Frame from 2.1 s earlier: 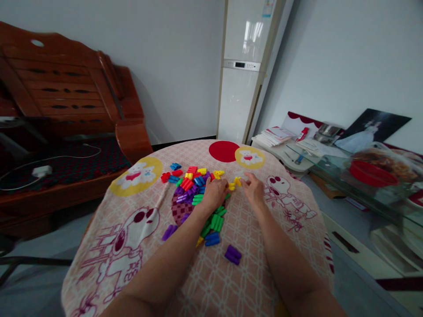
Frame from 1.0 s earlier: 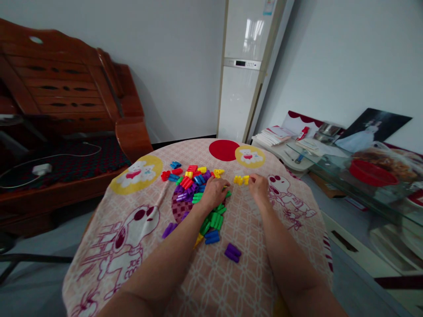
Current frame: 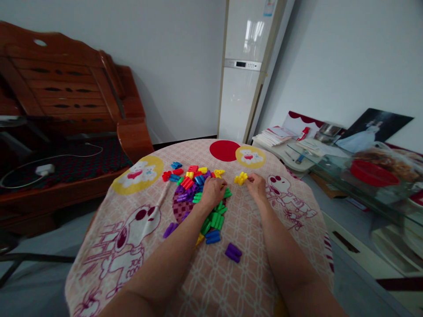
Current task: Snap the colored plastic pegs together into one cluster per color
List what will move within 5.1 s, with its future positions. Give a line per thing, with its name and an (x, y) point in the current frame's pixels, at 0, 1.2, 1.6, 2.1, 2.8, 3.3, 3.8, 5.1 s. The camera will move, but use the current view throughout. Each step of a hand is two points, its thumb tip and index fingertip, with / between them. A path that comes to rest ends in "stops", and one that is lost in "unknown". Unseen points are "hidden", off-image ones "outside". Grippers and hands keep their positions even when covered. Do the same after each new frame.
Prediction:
yellow plastic peg: (219, 173) (243, 174) (252, 171) (246, 174) hidden hidden hidden hidden
yellow plastic peg: (204, 170) (204, 170) (204, 170) hidden hidden (214, 169) (239, 178) (241, 189)
left hand: (226, 186)/(227, 187) (234, 189)/(244, 179) (227, 182)/(234, 176) (211, 172)/(213, 166) (211, 172)/(207, 169) (212, 170)/(216, 167) (238, 186)/(242, 178) (233, 186)/(239, 182)
right hand: (245, 180)/(245, 180) (248, 170)/(246, 177) (256, 172)/(254, 172) (249, 175)/(248, 176) (256, 182)/(253, 180) (257, 178)/(254, 176) (241, 184)/(240, 179) (239, 196)/(240, 193)

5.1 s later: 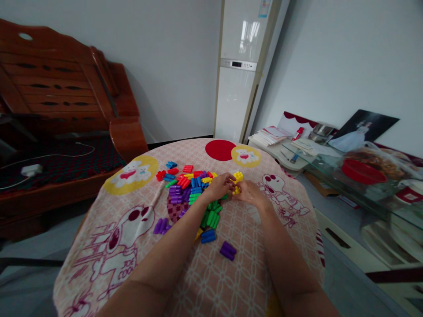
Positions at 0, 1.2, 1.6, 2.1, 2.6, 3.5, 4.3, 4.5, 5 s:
yellow plastic peg: (189, 176) hidden (191, 168) (232, 182) (241, 178) hidden hidden hidden hidden
yellow plastic peg: hidden (206, 180) (206, 180) hidden hidden (209, 179) (212, 178) (219, 178) (234, 177)
left hand: (228, 185)/(234, 181) (184, 173)/(188, 170) (191, 171)/(193, 167) (227, 183)/(231, 180) (220, 177)/(224, 171) (207, 182)/(209, 179) (209, 179)/(211, 177) (216, 177)/(218, 177) (229, 178)/(230, 177)
right hand: (234, 195)/(235, 192) (242, 183)/(245, 174) (251, 178)/(250, 173) (240, 179)/(237, 178) (242, 181)/(241, 179) (242, 183)/(238, 180) (245, 178)/(241, 176) (239, 178)/(237, 177) (240, 177)/(237, 177)

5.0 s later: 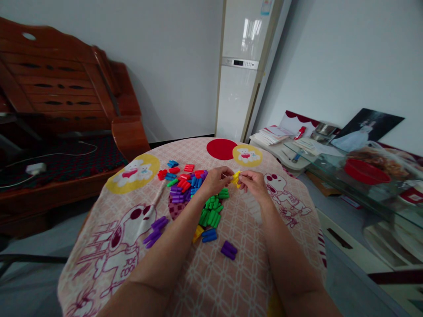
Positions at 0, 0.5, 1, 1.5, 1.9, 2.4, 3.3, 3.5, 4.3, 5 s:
yellow plastic peg: (235, 176) (246, 181) hidden hidden hidden hidden hidden hidden hidden hidden
yellow plastic peg: (217, 183) (217, 183) (221, 182) (224, 182) (238, 182) hidden hidden hidden hidden hidden
yellow plastic peg: hidden hidden hidden hidden hidden (211, 184) (228, 180) (232, 186) (237, 185) hidden
left hand: (230, 178)/(232, 176) (209, 184)/(211, 183) (217, 183)/(219, 180) (222, 181)/(223, 179) (236, 184)/(236, 182) (208, 179)/(211, 178) (220, 180)/(226, 178) (226, 183)/(234, 182) (230, 186)/(233, 180) (216, 178)/(220, 174)
right hand: (241, 176)/(239, 177) (251, 181)/(248, 182) (252, 177)/(250, 178) (251, 176)/(249, 178) (242, 182)/(241, 182) (250, 187)/(250, 186) (252, 177)/(252, 178) stops

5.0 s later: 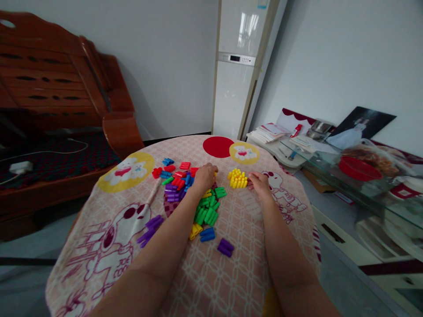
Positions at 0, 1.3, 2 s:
left hand: (213, 176)/(216, 172) (219, 174)/(223, 169) (207, 194)/(211, 191)

